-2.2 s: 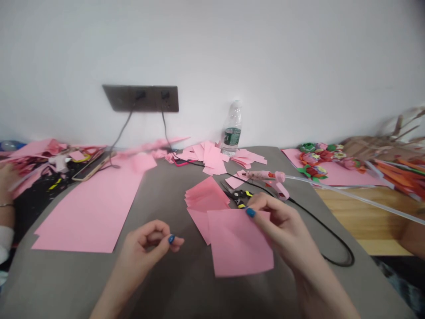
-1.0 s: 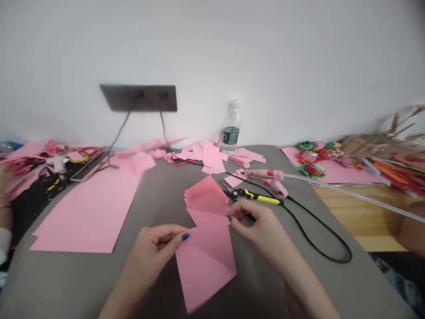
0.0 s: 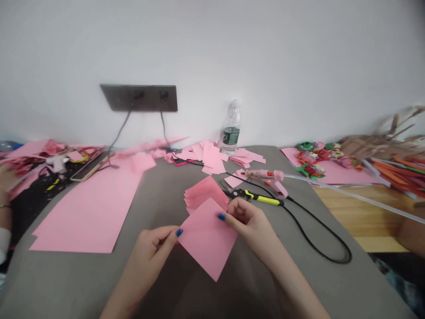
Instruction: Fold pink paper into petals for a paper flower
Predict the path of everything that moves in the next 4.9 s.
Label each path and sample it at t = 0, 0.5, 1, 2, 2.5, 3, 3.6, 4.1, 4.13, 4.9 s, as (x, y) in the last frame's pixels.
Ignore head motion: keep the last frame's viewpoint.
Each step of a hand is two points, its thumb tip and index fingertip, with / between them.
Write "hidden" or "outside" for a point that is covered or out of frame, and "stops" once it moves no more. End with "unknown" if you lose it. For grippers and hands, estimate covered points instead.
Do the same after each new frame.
creased pink paper sheet: (210, 237) (218, 244) (218, 279) (204, 250) (200, 260) (208, 246) (202, 246) (202, 240) (202, 240) (208, 238)
left hand: (181, 227)/(178, 254) (192, 251)/(204, 253) (206, 238)/(194, 252) (190, 226)/(193, 213) (192, 237)/(202, 235) (187, 228)/(182, 208) (179, 223)/(180, 212) (183, 227)/(181, 222) (183, 227)/(181, 222) (192, 232)/(189, 242)
right hand: (217, 212)/(231, 219) (217, 211)/(228, 227) (206, 248)/(206, 255) (207, 228)/(214, 229) (207, 226)/(210, 222) (217, 206)/(221, 219) (214, 211)/(221, 227) (205, 224)/(204, 226) (205, 223)/(203, 226) (209, 219)/(207, 222)

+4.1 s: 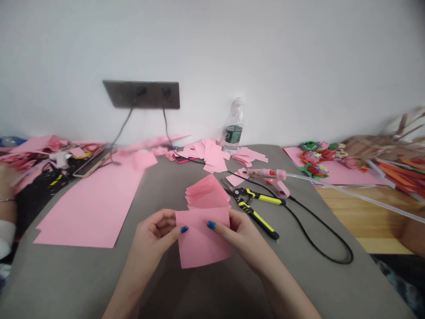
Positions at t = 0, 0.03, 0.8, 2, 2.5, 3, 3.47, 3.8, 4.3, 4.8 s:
creased pink paper sheet: (203, 237) (203, 237) (209, 235) (213, 265) (212, 268) (210, 281) (201, 287) (187, 275) (183, 273) (180, 265)
left hand: (184, 224)/(182, 219) (184, 224)/(183, 219) (193, 229)/(191, 239) (204, 239)/(203, 242) (201, 237)/(200, 244) (201, 232)/(198, 251) (199, 232)/(190, 250) (182, 220)/(170, 239) (178, 218)/(169, 237) (170, 212)/(163, 231)
right hand: (206, 221)/(205, 223) (207, 220)/(205, 223) (211, 216)/(209, 220) (212, 236)/(216, 243) (208, 235)/(222, 247) (199, 238)/(215, 251) (200, 240)/(211, 259) (208, 253)/(221, 269) (204, 241)/(201, 241) (203, 242)/(213, 251)

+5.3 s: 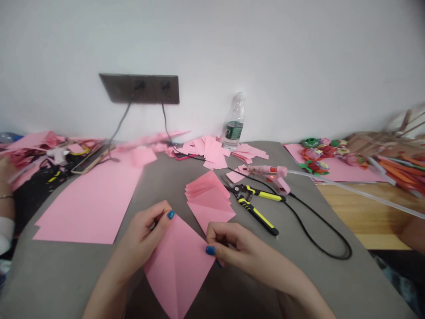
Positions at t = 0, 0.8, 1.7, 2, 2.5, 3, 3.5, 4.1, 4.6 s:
creased pink paper sheet: (178, 264) (181, 252) (203, 261) (204, 265) (204, 265) (195, 255) (202, 254) (199, 261) (191, 278)
left hand: (171, 211)/(163, 229) (167, 211)/(164, 231) (175, 223)/(169, 240) (196, 233)/(198, 244) (198, 233)/(199, 250) (185, 225)/(188, 240) (189, 223)/(189, 240) (194, 244)/(189, 255) (191, 246)/(184, 258)
right hand: (206, 248)/(219, 256) (201, 233)/(204, 238) (213, 225)/(220, 230) (211, 230)/(218, 235) (209, 236)/(206, 236) (221, 217)/(218, 216) (213, 213)/(216, 218) (206, 232)/(205, 237) (212, 244)/(206, 244)

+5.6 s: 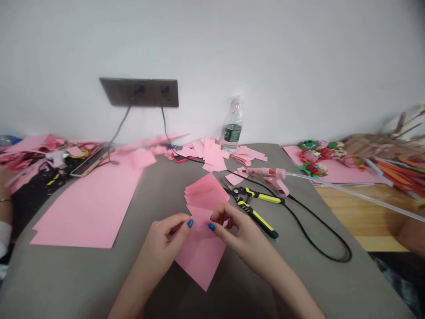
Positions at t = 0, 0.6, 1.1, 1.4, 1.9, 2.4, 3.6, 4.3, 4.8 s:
creased pink paper sheet: (202, 250) (207, 268) (219, 281) (220, 285) (209, 235) (203, 264) (207, 263) (221, 254) (203, 256)
left hand: (190, 221)/(191, 232) (199, 227)/(202, 215) (205, 237)/(193, 250) (207, 243)/(192, 259) (185, 220)/(188, 204) (199, 235)/(197, 252) (192, 239)/(197, 243) (166, 224)/(166, 228) (196, 225)/(197, 237)
right hand: (214, 223)/(214, 226) (213, 232)/(210, 240) (207, 245)/(206, 251) (208, 248)/(207, 258) (222, 207)/(226, 215) (219, 216)/(217, 200) (213, 235)/(210, 244) (233, 226)/(229, 235) (212, 231)/(207, 232)

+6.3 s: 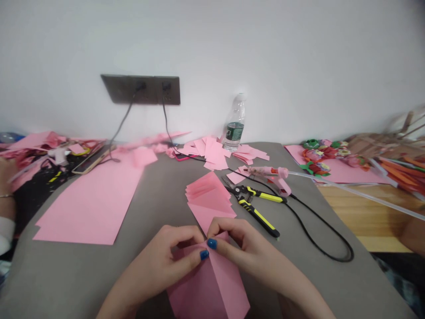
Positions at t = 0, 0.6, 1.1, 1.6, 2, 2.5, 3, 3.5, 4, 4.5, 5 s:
creased pink paper sheet: (207, 284) (202, 264) (197, 282) (193, 261) (192, 264) (188, 262) (172, 237) (179, 226) stops
narrow pink paper strip: hidden hidden hidden (216, 238) (213, 229) (210, 228) (201, 227) (204, 220) stops
left hand: (209, 249)/(205, 264) (201, 240)/(195, 241) (206, 254)/(181, 260) (199, 238)/(202, 250) (201, 250)/(199, 235) (196, 250)/(194, 238) (179, 227)/(182, 217) (194, 233)/(195, 211) (195, 234)/(196, 212) (196, 248)/(199, 223) (204, 262)/(203, 227)
right hand: (206, 238)/(215, 251) (208, 223)/(219, 236) (208, 224)/(231, 239) (208, 224)/(219, 235) (211, 218)/(222, 230) (209, 218)/(220, 232) (203, 217)/(207, 224) (204, 221)/(212, 227) (207, 224)/(219, 229) (210, 227)/(217, 231) (208, 232)/(219, 237)

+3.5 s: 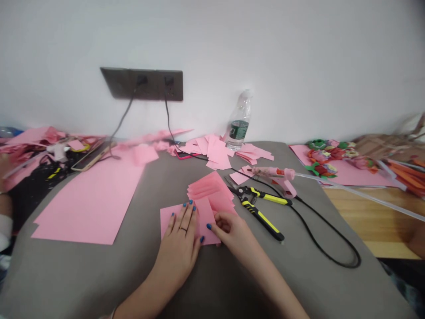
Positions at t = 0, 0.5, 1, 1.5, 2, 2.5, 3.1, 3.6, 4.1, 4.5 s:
creased pink paper sheet: (181, 226) (180, 227) (180, 226) (180, 228) (180, 228) (183, 228) (181, 229) (174, 227) (189, 222) (164, 214)
narrow pink paper strip: (207, 222) (209, 222) (209, 220) (208, 221) (223, 221) (236, 209) (221, 140) (217, 146) stops
stack of pink paper squares: (211, 191) (211, 191) (211, 191) (211, 191) (211, 191) (211, 191) (211, 191) (214, 205) (212, 198) (205, 210)
left hand: (196, 233)/(197, 211) (196, 235)/(198, 212) (198, 250)/(202, 224) (206, 264)/(205, 228) (204, 264)/(203, 230) (172, 242)/(170, 214) (169, 235)/(164, 210) (157, 228)/(158, 215) (167, 225)/(167, 209) (157, 212)/(154, 202)
right hand: (207, 222)/(214, 229) (209, 226)/(221, 231) (212, 228)/(220, 233) (210, 233)/(222, 239) (224, 233)/(230, 239) (239, 217)/(241, 227) (218, 143)/(220, 140) (214, 201)/(213, 167) (213, 197)/(214, 176) (207, 202)/(209, 190)

